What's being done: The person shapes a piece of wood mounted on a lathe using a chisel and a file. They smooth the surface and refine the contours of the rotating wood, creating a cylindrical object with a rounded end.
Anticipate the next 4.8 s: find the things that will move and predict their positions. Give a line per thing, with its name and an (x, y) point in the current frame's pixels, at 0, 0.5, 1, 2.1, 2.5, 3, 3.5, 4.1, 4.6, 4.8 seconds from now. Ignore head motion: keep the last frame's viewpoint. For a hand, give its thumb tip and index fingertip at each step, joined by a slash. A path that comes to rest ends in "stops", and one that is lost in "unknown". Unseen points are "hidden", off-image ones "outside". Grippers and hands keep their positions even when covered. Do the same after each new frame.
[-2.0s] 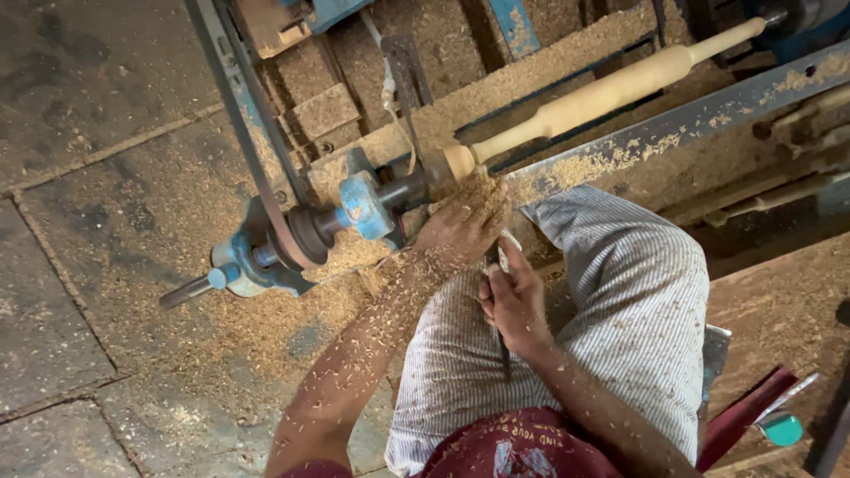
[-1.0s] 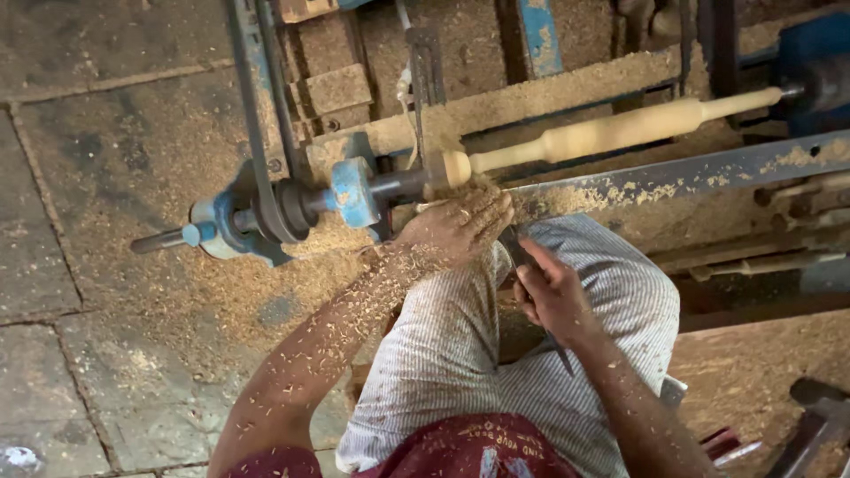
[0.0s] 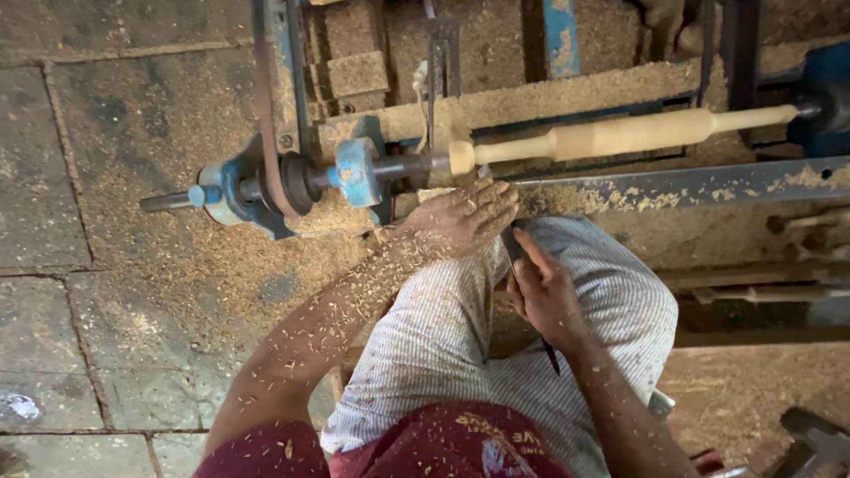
long flat steel chisel: (518, 262) (520, 261) (515, 255) (496, 265) (498, 259) (522, 246) (513, 244) (496, 268) (455, 275) (450, 273)
left hand: (488, 207)/(514, 193) (479, 233)/(514, 200) (463, 214)/(466, 162) (479, 228)/(500, 202) (473, 223)/(498, 197) (476, 216)/(517, 200) (475, 222)/(509, 193) (494, 216)/(496, 191) (488, 225)/(492, 196) (486, 224)/(490, 199)
right hand: (520, 262)/(517, 230) (520, 261)/(519, 228) (514, 259)/(516, 227) (493, 262)/(505, 230) (493, 261)/(502, 228) (527, 246)/(530, 223) (513, 247)/(508, 222) (485, 264)/(491, 240) (458, 259)/(456, 239) (454, 254)/(445, 251)

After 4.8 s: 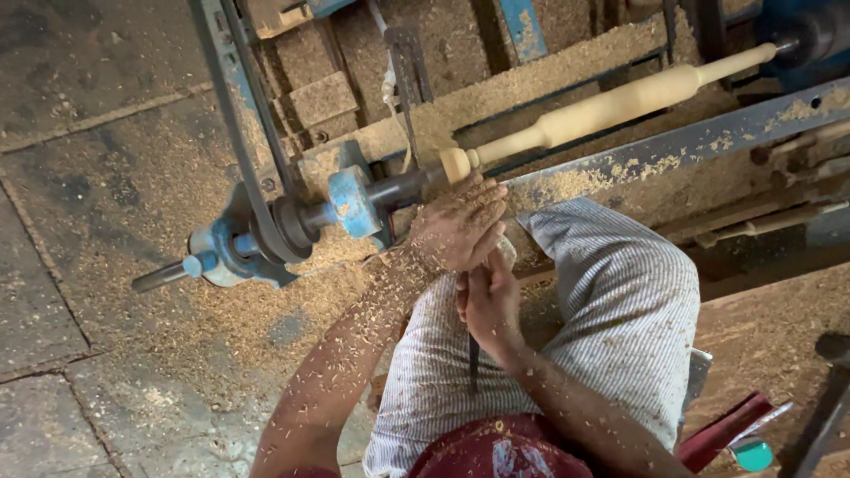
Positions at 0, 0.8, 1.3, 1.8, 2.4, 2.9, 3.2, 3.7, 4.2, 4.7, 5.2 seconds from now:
long flat steel chisel: (474, 281) (513, 256) (572, 222) (519, 284) (507, 279) (501, 275) (496, 277) (498, 274) (505, 271) (527, 252) (550, 221)
left hand: (500, 227)/(498, 200) (489, 232)/(495, 204) (528, 277)/(525, 224) (491, 299)/(494, 261) (482, 232)/(489, 211) (474, 233)/(485, 206) (479, 230)/(487, 206) (478, 230)/(485, 204) (483, 218)/(486, 198) (474, 225)/(491, 193) (472, 217)/(496, 179)
right hand: (474, 262)/(463, 260) (510, 256)/(503, 228) (560, 270)/(552, 239) (526, 311)/(523, 313) (506, 304)/(506, 293) (502, 308)/(505, 310) (511, 310)/(508, 269) (510, 306)/(512, 269) (518, 298)/(522, 264) (547, 280)/(537, 246) (577, 241)/(550, 220)

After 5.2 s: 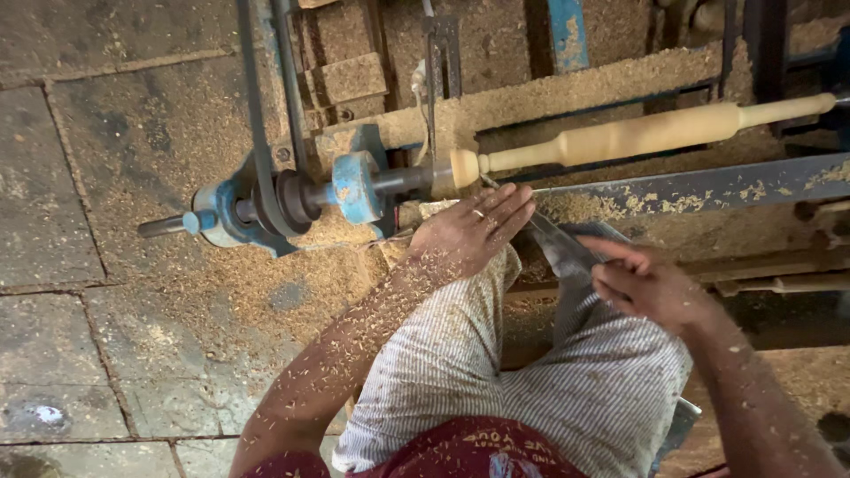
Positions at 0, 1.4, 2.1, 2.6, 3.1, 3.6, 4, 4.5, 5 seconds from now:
long flat steel chisel: (574, 248) (700, 262) (555, 280) (556, 268) (504, 293) (547, 268) (531, 275) (496, 289) (553, 267)
left hand: (494, 228)/(527, 195) (620, 274)/(617, 255) (511, 237)/(538, 211) (518, 241)/(537, 207) (520, 235)/(519, 212) (514, 252)/(528, 209) (517, 243)/(523, 206) (514, 238)/(511, 211) (513, 247)/(523, 202)
right hand: (597, 274)/(574, 247) (641, 311)/(646, 287) (574, 304)/(570, 280) (571, 299)/(566, 265) (494, 324)/(505, 295) (560, 296)/(558, 266) (537, 312)/(541, 280) (496, 316)/(495, 290) (575, 300)/(566, 271)

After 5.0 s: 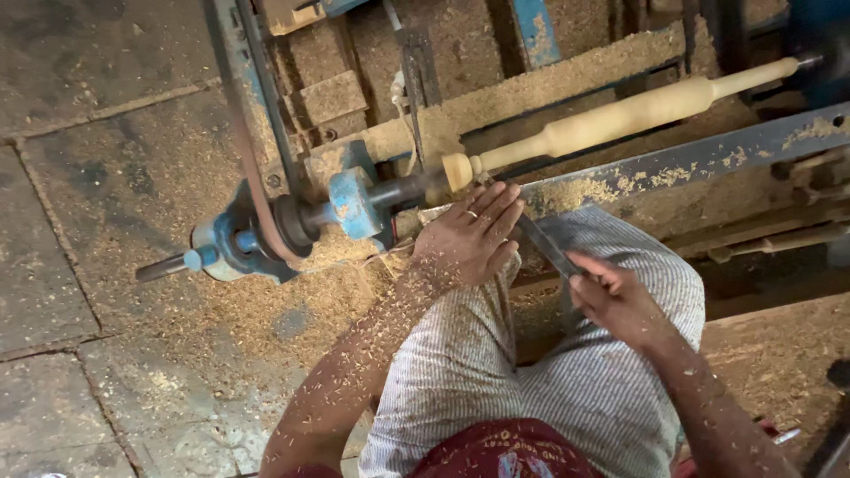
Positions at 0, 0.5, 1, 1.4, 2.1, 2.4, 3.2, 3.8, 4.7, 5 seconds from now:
long flat steel chisel: (555, 258) (542, 265) (488, 293) (557, 262) (554, 265) (561, 257) (566, 257) (597, 249) (592, 245) (590, 244)
left hand: (514, 244)/(517, 198) (514, 242)/(512, 203) (508, 230)/(503, 210) (526, 248)/(530, 196) (533, 237)/(524, 193) (532, 244)/(535, 191) (524, 220)/(541, 189) (533, 227)/(573, 187) (527, 225)/(562, 186) (538, 215)/(558, 183)
right hand: (581, 286)/(567, 258) (553, 301)/(545, 270) (489, 319)/(493, 283) (573, 285)/(570, 254) (567, 290)/(564, 257) (576, 281)/(570, 252) (581, 289)/(577, 255) (609, 276)/(605, 246) (607, 272)/(601, 242) (606, 272)/(601, 239)

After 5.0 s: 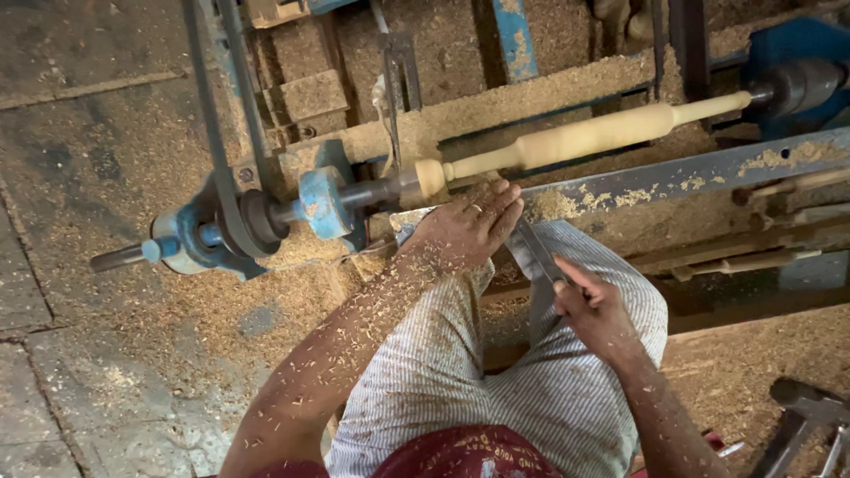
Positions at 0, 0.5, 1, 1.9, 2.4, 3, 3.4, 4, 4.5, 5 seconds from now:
long flat steel chisel: (545, 262) (538, 265) (531, 268) (528, 270) (527, 271) (538, 262) (539, 262) (529, 269) (523, 269) (514, 270)
left hand: (497, 229)/(516, 199) (500, 225)/(510, 201) (504, 223)/(501, 203) (501, 221)/(500, 204) (502, 221)/(499, 201) (485, 235)/(515, 201) (487, 235)/(512, 197) (495, 229)/(505, 206) (498, 226)/(498, 204) (493, 229)/(487, 209)
right hand: (559, 289)/(557, 257) (551, 290)/(549, 259) (543, 293)/(541, 261) (537, 295)/(537, 260) (536, 294)/(535, 260) (550, 289)/(548, 259) (552, 292)/(550, 261) (541, 297)/(539, 265) (535, 294)/(534, 261) (524, 297)/(521, 266)

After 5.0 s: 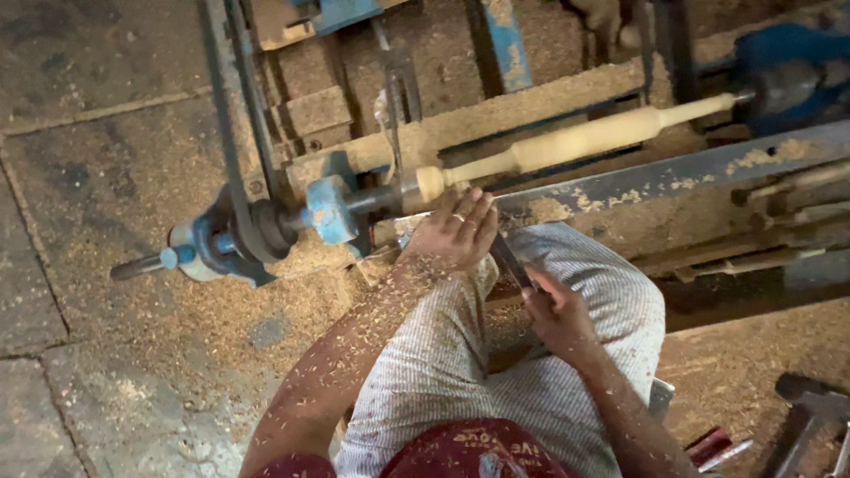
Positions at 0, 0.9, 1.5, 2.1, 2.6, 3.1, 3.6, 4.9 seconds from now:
long flat steel chisel: (515, 268) (707, 398) (696, 422) stops
wide-bladed chisel: (660, 397) (660, 397) (636, 421) (668, 432) (634, 417) stops
dark narrow metal file: hidden hidden hidden hidden (507, 304) (474, 286) (472, 282) (500, 280)
left hand: (494, 229)/(488, 209) (490, 170)/(462, 122) (655, 357)/(638, 315) (520, 296)/(528, 286) (473, 252)/(511, 240) (471, 249)/(496, 215) (468, 249)/(493, 211) (477, 244)/(491, 209)
right hand: (527, 296)/(523, 266) (674, 425)/(682, 421) (599, 440)/(606, 435) (601, 420)/(605, 406) (506, 327)/(483, 311) (468, 320)/(486, 289) (464, 319)/(483, 285) (505, 321)/(510, 276)

